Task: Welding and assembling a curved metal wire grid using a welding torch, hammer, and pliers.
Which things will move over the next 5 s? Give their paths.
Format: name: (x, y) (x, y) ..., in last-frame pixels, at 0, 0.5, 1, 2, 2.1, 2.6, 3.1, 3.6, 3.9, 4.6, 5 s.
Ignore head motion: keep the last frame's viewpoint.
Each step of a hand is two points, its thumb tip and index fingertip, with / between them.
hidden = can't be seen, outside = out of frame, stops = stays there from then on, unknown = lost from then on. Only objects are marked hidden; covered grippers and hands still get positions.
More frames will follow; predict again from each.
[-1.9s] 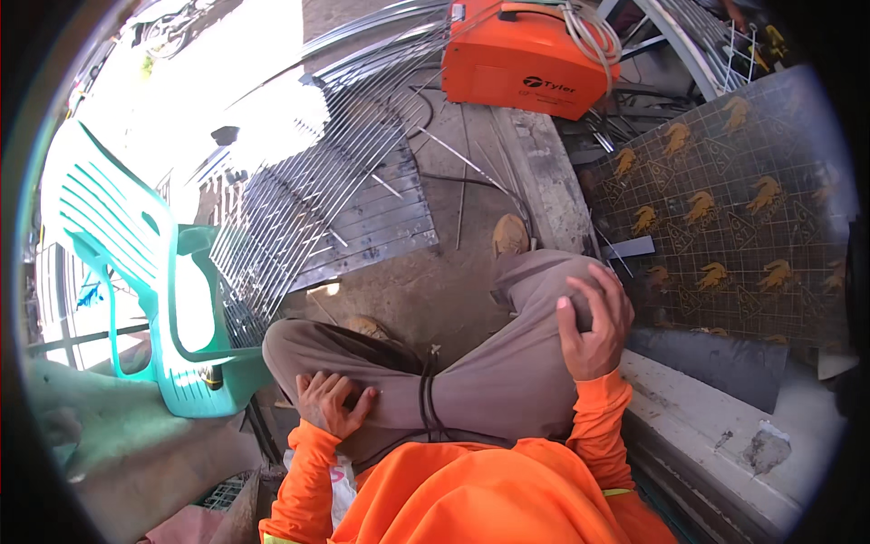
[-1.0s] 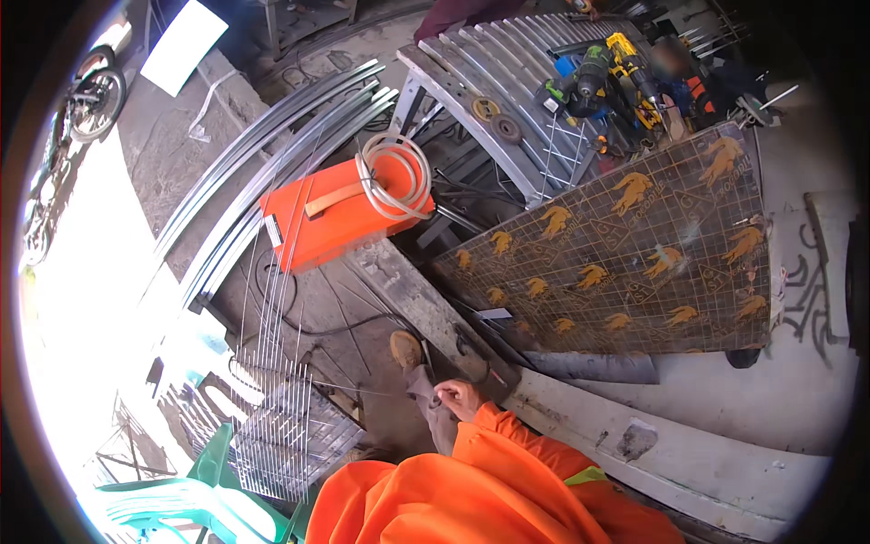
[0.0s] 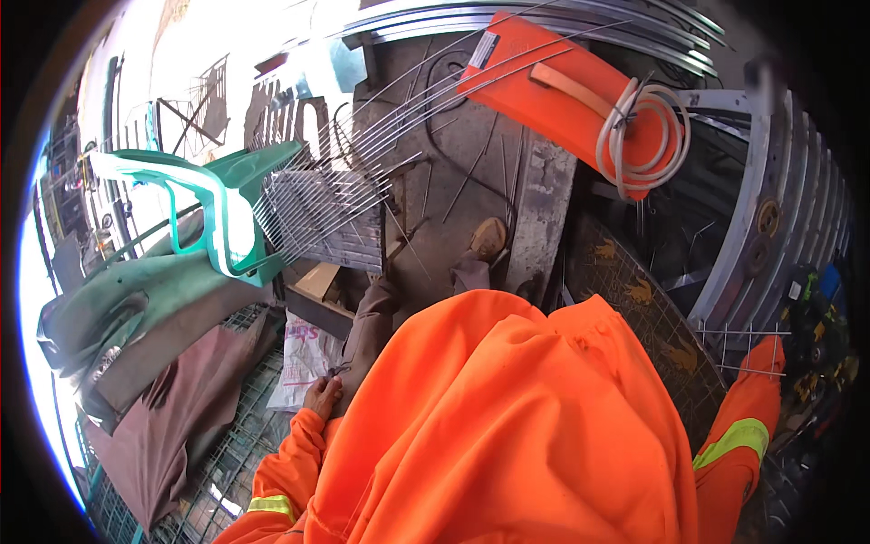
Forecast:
pliers with yellow and black handles: hidden hidden hidden (358, 286) (381, 277) (367, 287) (347, 340) (328, 345) (305, 276) (307, 244) (318, 237)
curved metal wire grid: (347, 177) (347, 177) (347, 177) (347, 177) (347, 177) (347, 177) (347, 177) (347, 177) (318, 187) (319, 206) (287, 253)
left hand: (336, 380)/(336, 393) (353, 379)/(356, 390) (350, 351)/(351, 361) (339, 310)/(355, 309) (360, 297)/(375, 293) (364, 308)/(380, 302) (347, 327)/(364, 324) (317, 334)/(329, 335) (242, 244)/(251, 242) (237, 227)/(244, 223) (275, 231)/(280, 199)
right hand: (673, 230)/(675, 231) (740, 281)/(742, 278) (830, 399)/(835, 389) (362, 327)/(370, 314) (370, 319)/(379, 309) (373, 327)/(397, 305) (334, 363)/(315, 360) (316, 350)/(319, 329) (292, 291)/(289, 264) (300, 250)/(289, 219) (307, 245)/(303, 208)

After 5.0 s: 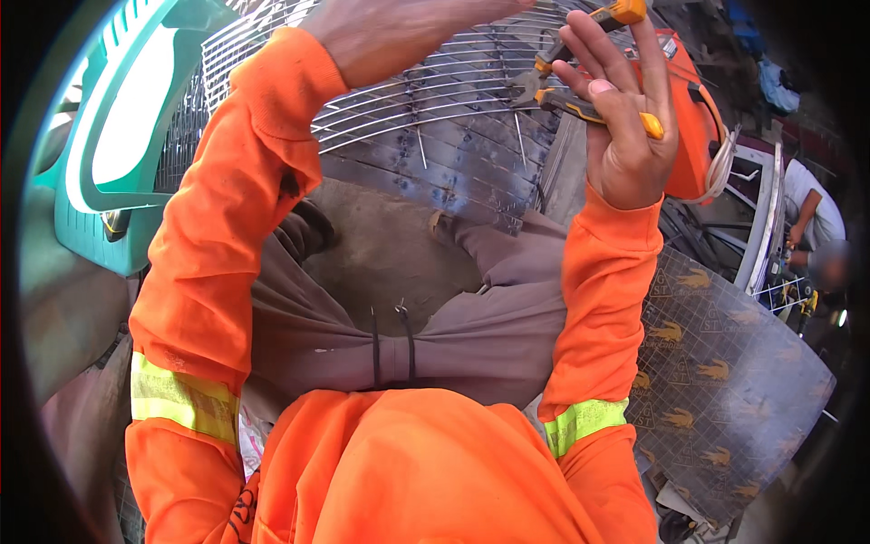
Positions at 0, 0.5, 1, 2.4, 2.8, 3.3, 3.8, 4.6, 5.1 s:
pliers with yellow and black handles: (571, 82) (548, 68) (541, 71) (551, 70) (630, 91) (632, 109) (641, 206) (594, 63) (581, 59)
curved metal wire grid: (408, 84) (408, 84) (408, 84) (408, 84) (389, 64) (397, 63) (377, 66) (375, 58) (378, 59)
left hand: outside (579, 11)/(576, 2) (560, 20)/(550, 25) (588, 12)/outside outside outside (159, 85)/(170, 74) (169, 112)/(174, 112) (180, 110)/(183, 115)
right hand: (608, 76)/(640, 22) (590, 66)/(619, 8) (637, 55)/outside (603, 93)/(647, 15) (703, 128)/(734, 85) (706, 141)/(731, 97) (691, 260)/(709, 221) (639, 75)/(677, 13) (632, 57)/outside

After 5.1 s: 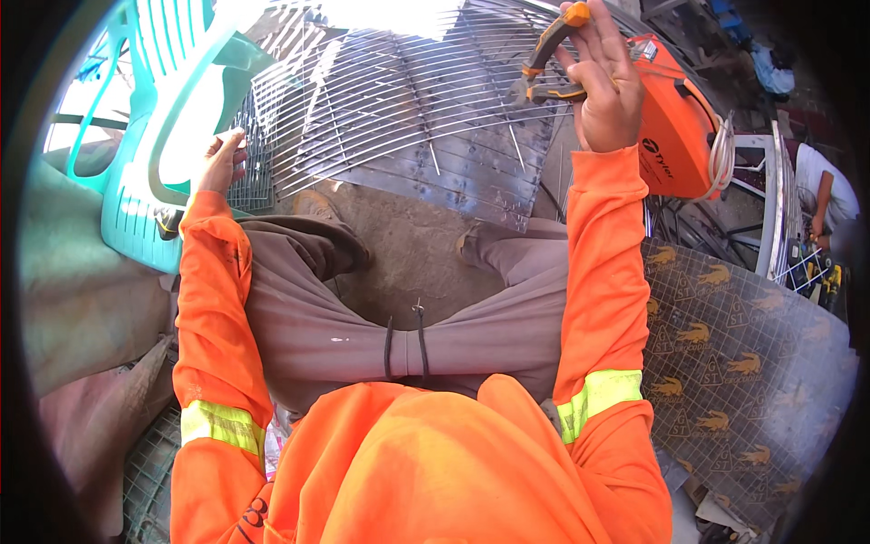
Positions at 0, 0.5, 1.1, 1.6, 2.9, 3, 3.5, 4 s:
pliers with yellow and black handles: (551, 71) (565, 75) (691, 213) hidden (621, 284) (622, 285) (616, 323) (554, 392)
curved metal wire grid: (405, 95) (406, 95) (408, 94) (409, 88) (424, 70) (419, 74) (424, 72) (458, 105)
left hand: (240, 130)/(241, 135) (242, 130)/(243, 135) (252, 134)/(252, 139) (255, 153)/(260, 153) (288, 154)/(287, 151) (282, 153)/(280, 152) (275, 151)/(276, 153) (276, 129)/(277, 134)
right hand: (586, 59)/(598, 4) (611, 66)/(632, 9) (760, 173)/(764, 143) (607, 225)/(601, 220) (627, 235)/(616, 225) (626, 233)/(615, 222) (638, 262)/(624, 248) (583, 344)/(576, 328)

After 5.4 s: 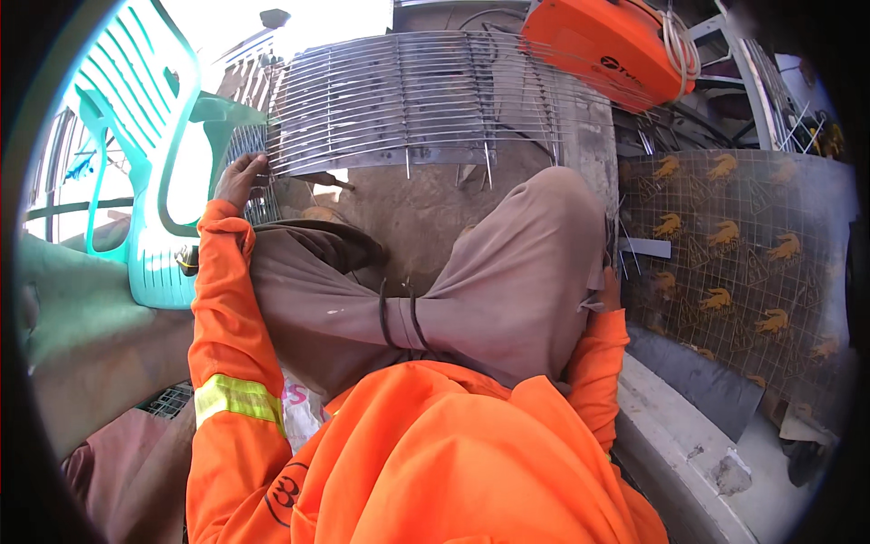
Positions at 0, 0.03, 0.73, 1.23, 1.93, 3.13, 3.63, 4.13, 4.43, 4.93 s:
curved metal wire grid: (415, 98) (414, 98) (419, 100) (420, 99) (418, 99) (412, 102) (388, 106) (380, 113) (373, 116) (372, 116)
left hand: (262, 154)/(268, 158) (262, 155)/(267, 158) (261, 156)/(265, 153) (261, 160)/(264, 160) (254, 156)/(254, 160) (255, 166)/(256, 164) (244, 181)/(244, 180) (242, 205)/(243, 200) (235, 213)/(236, 206) (217, 217)/(219, 205)
right hand: (578, 274)/(583, 258) (572, 278)/(581, 263) (546, 282)/(553, 258) (550, 271)/(553, 256) (545, 281)/(550, 261) (542, 286)/(551, 267) (534, 290)/(532, 272) (532, 295)/(530, 270) (532, 305)/(532, 283) (534, 299)/(524, 281)

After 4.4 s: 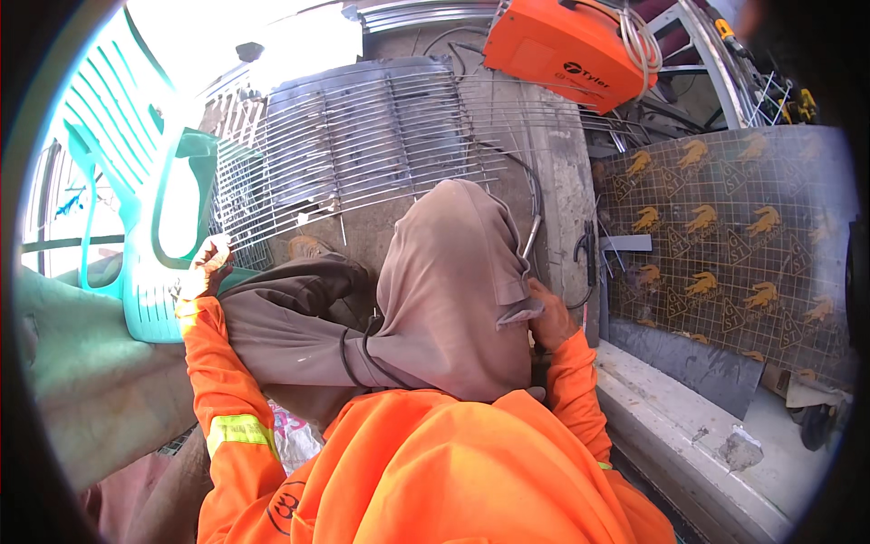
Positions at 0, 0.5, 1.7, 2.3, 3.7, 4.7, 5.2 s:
pliers with yellow and black handles: hidden hidden hidden hidden hidden (538, 162) (558, 202)
curved metal wire grid: (351, 143) (350, 143) (345, 132) (320, 130) (302, 147) (302, 163) (315, 169)
left hand: (224, 243)/(225, 236) (207, 248)/(209, 236) (217, 238)/(216, 219) (225, 273)/(224, 258) (256, 293)/(253, 286) (244, 281)/(243, 282) (222, 263)/(224, 276)
right hand: (516, 313)/(515, 291) (518, 306)/(507, 289) (518, 301)/(514, 276) (511, 214)/(495, 193) (504, 154)/(493, 146) (542, 176)/(529, 148) (572, 214)/(560, 186)

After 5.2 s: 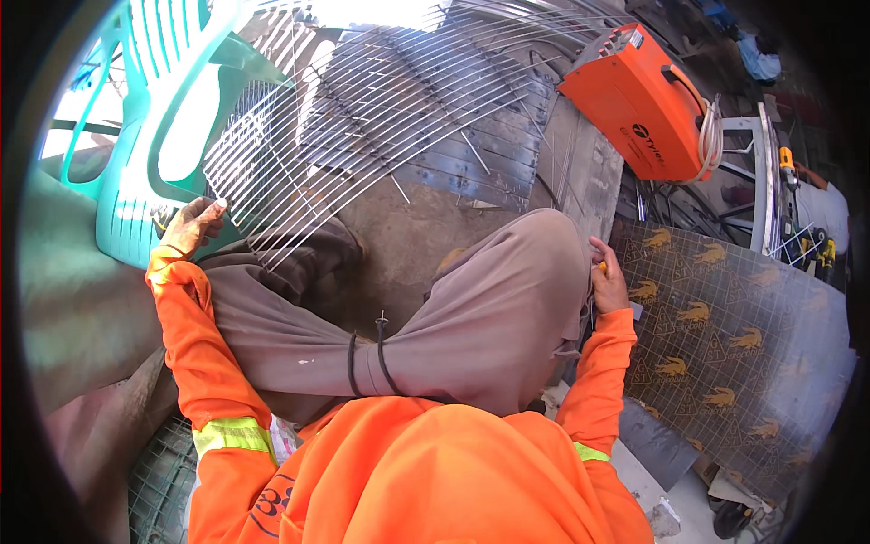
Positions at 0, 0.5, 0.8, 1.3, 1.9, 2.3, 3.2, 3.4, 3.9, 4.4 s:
pliers with yellow and black handles: (601, 268) (649, 338) (603, 345) (590, 268) (583, 267) stops
curved metal wire grid: (360, 129) (365, 100) stops
metal T-shaped hammer: (545, 289) (545, 289) (545, 289) (545, 289) (545, 289) (540, 275) (590, 429) (593, 455) (315, 173) (351, 65)
left hand: (222, 201)/(219, 214) (195, 172)/(192, 182) (179, 203)/(176, 214) (175, 224)/(169, 225) (169, 228)/(163, 234) (172, 239)/(168, 246) (572, 400)/(585, 370) (603, 418)/(603, 347) (298, 177)/(274, 176) (440, 46)/(402, 37)
right hand: (594, 270)/(593, 240) (663, 309)/(667, 294) (611, 334)/(610, 330) (591, 292)/(594, 289) (510, 289)/(516, 290) (486, 304)/(492, 312) (603, 347)/(590, 330) (582, 416)/(602, 362) (574, 340)/(574, 331) (547, 320)/(563, 319)

